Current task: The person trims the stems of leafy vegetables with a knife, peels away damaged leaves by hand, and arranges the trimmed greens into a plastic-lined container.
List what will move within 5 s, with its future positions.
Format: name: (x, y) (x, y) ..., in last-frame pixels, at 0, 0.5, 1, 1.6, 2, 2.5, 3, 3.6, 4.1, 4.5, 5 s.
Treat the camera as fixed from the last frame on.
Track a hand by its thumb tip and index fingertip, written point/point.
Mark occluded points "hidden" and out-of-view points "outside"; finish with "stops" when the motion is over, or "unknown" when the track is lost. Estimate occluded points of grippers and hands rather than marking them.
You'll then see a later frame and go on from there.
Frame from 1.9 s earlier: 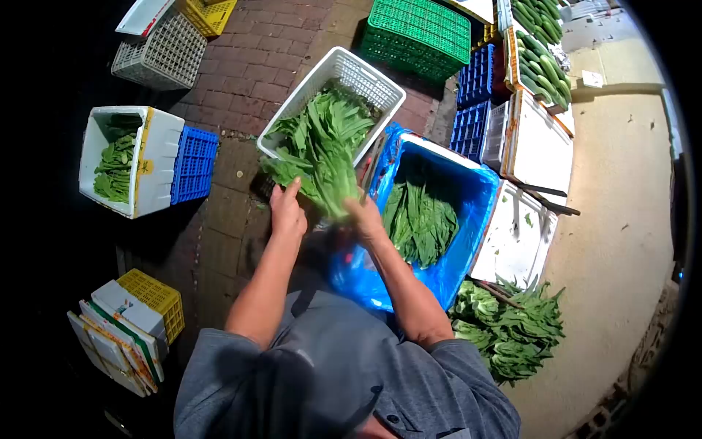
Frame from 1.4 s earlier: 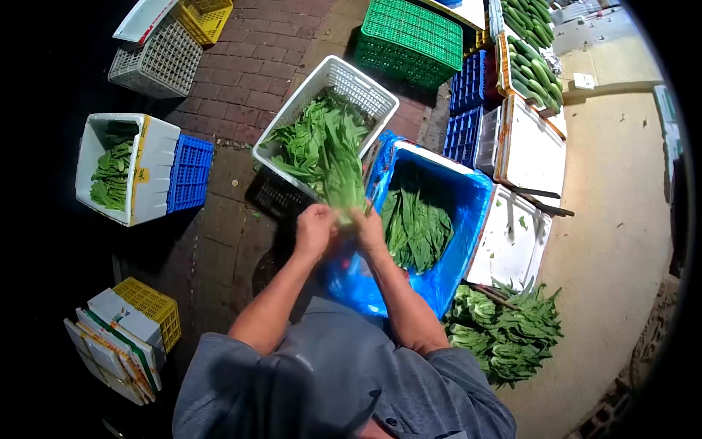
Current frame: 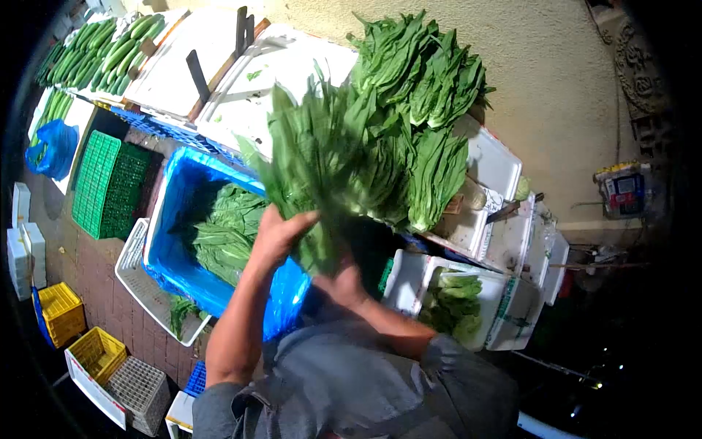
red-handled knife: hidden (347, 222) (357, 222) (357, 219) (358, 235) hidden hidden hidden (164, 337) (161, 343) (155, 348)
long-leaf lettuce head: (310, 181) (359, 149) (366, 147) (366, 150) (360, 157) stops
slender lettuce head: hidden hidden hidden hidden (226, 244) (221, 249) (210, 253) (129, 295) (134, 339) (135, 344) (136, 358)
left hand: (314, 214)/(314, 200) (354, 139)/(335, 129) (372, 127)/(340, 111) (368, 130)/(349, 113) (277, 260)/(269, 257) (247, 287)/(250, 284) (228, 293)/(233, 291) (152, 297)/(160, 279) (136, 338)/(142, 320) (139, 343)/(142, 327) (141, 360)/(141, 343)
right hand: (311, 275)/(325, 237) (342, 187)/(364, 175) (352, 185)/(375, 176) (353, 178)/(371, 171) (356, 203)/(369, 195) (252, 252)/(254, 255) (241, 256)/(243, 262) (190, 294)/(192, 280) (156, 346)/(144, 319) (155, 349)/(140, 330) (147, 350)/(141, 340)

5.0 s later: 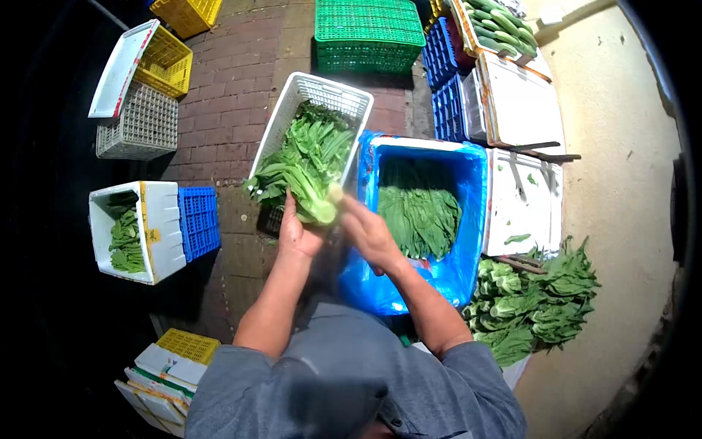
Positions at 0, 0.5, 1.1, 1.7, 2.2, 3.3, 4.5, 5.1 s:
red-handled knife: (353, 228) (341, 234) (339, 229) (320, 239) (332, 227) hidden (450, 315) (416, 298)
slender lettuce head: (298, 187) (266, 174) (277, 183) (263, 193) (264, 211) (525, 347) (509, 324) (509, 324)
broad lettuce head: hidden hidden hidden hidden hidden hidden (408, 210) (386, 209)
left hand: (288, 188)/(311, 180) (270, 187)/(289, 178) (286, 187)/(287, 184) (285, 199)/(285, 198) (271, 210)/(276, 208) (518, 361)/(525, 335) (406, 249)/(396, 238) (398, 171)/(386, 159)
right hand: (343, 216)/(341, 196) (309, 200)/(316, 203) (335, 185)/(333, 192) (304, 217)/(314, 208) (329, 195)/(333, 199) (520, 357)/(519, 352) (447, 299)/(445, 296) (417, 275)/(413, 273)

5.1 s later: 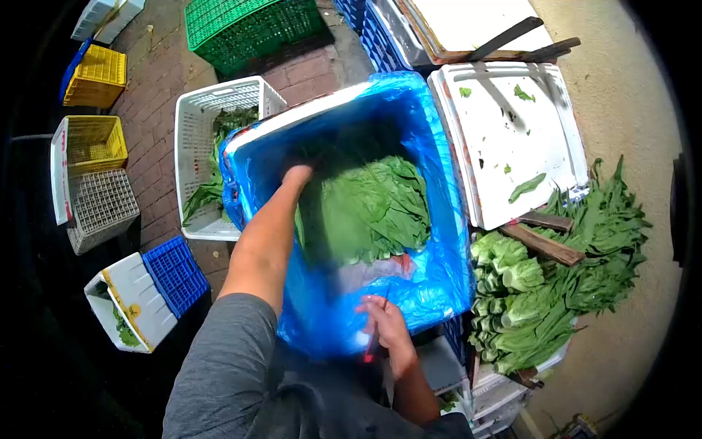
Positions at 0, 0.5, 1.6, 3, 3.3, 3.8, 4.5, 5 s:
red-handled knife: (373, 335) (369, 359) (353, 420) (171, 346) (168, 339) (144, 288) (122, 337) (98, 347)
broad lettuce head: (324, 209) (318, 202) (258, 339) (142, 275) (141, 284) (136, 277) (81, 272) (105, 266)
left hand: (320, 155)/(302, 144) (320, 176)/(291, 168) (231, 355)/(226, 303) (136, 283)/(150, 271) (131, 287)/(145, 275) (125, 285)/(139, 272) (87, 326)/(88, 280) (97, 301)/(108, 267)
right hand: (368, 303)/(365, 298) (365, 349)/(353, 345) (315, 404)/(338, 381) (161, 336)/(141, 304) (157, 328)/(144, 306) (119, 268)/(133, 255) (111, 334)/(113, 316) (92, 338)/(86, 301)

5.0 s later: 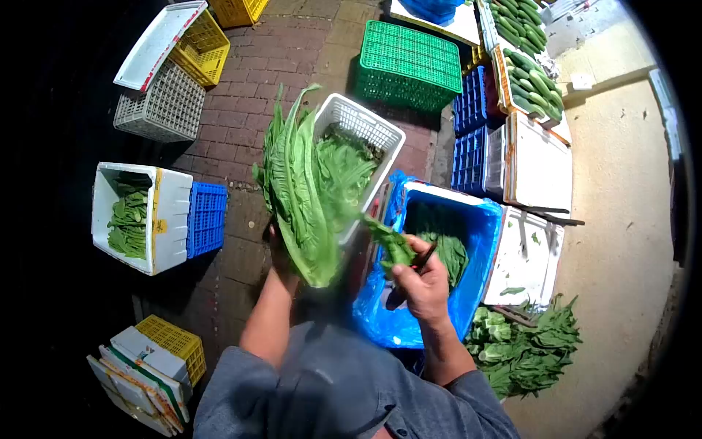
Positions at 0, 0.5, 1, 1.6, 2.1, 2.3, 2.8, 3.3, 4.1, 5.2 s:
red-handled knife: (412, 272) (389, 277) (442, 353) (470, 393) (462, 397) (454, 391) (393, 375) (423, 359) (474, 325) (426, 296)
broad lettuce head: (302, 198) (331, 206) (500, 314) (506, 373) (499, 375) (494, 372) stops
ruffled lettuce head: hidden hidden hidden hidden hidden (445, 250) (424, 240) (406, 232) (480, 279) (393, 256)
left hand: (273, 220)/(301, 199) (325, 240)/(327, 224) (481, 342)/(483, 329) (471, 365)/(473, 347) (424, 320)/(416, 307) (419, 301)/(412, 294) (427, 213)/(417, 207) (411, 197)/(406, 194) (464, 283)/(467, 263) (365, 242)/(381, 235)
right hand: (396, 264)/(401, 237) (372, 254)/(383, 233) (470, 346)/(482, 335) (495, 379)/(491, 385) (488, 381)/(485, 386) (471, 375)/(469, 374) (404, 361)/(393, 357) (394, 355)/(387, 351) (465, 324)/(472, 312) (410, 287)/(428, 268)

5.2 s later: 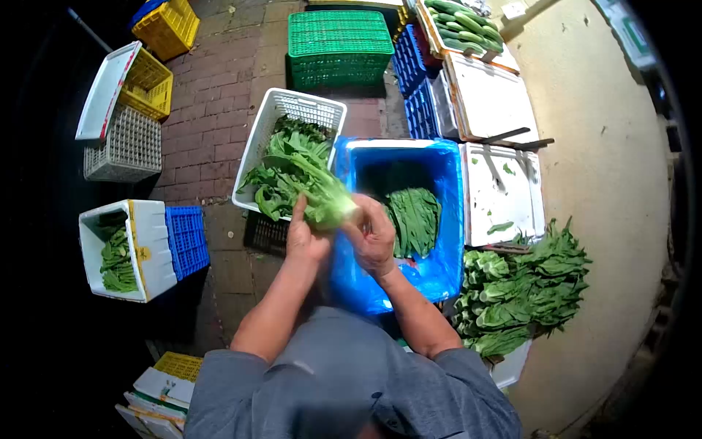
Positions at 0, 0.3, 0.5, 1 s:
red-handled knife: (365, 228) (338, 216) (325, 220) (313, 219)
ruffled lettuce head: (313, 192) (285, 185) (283, 188) (266, 193)
left hand: (296, 194)/(317, 188) (276, 188)/(290, 186) (276, 191)/(292, 190) (260, 196)/(274, 194)
right hand: (344, 222)/(358, 199) (326, 222)/(338, 192) (310, 223)/(325, 186) (302, 212)/(300, 190)

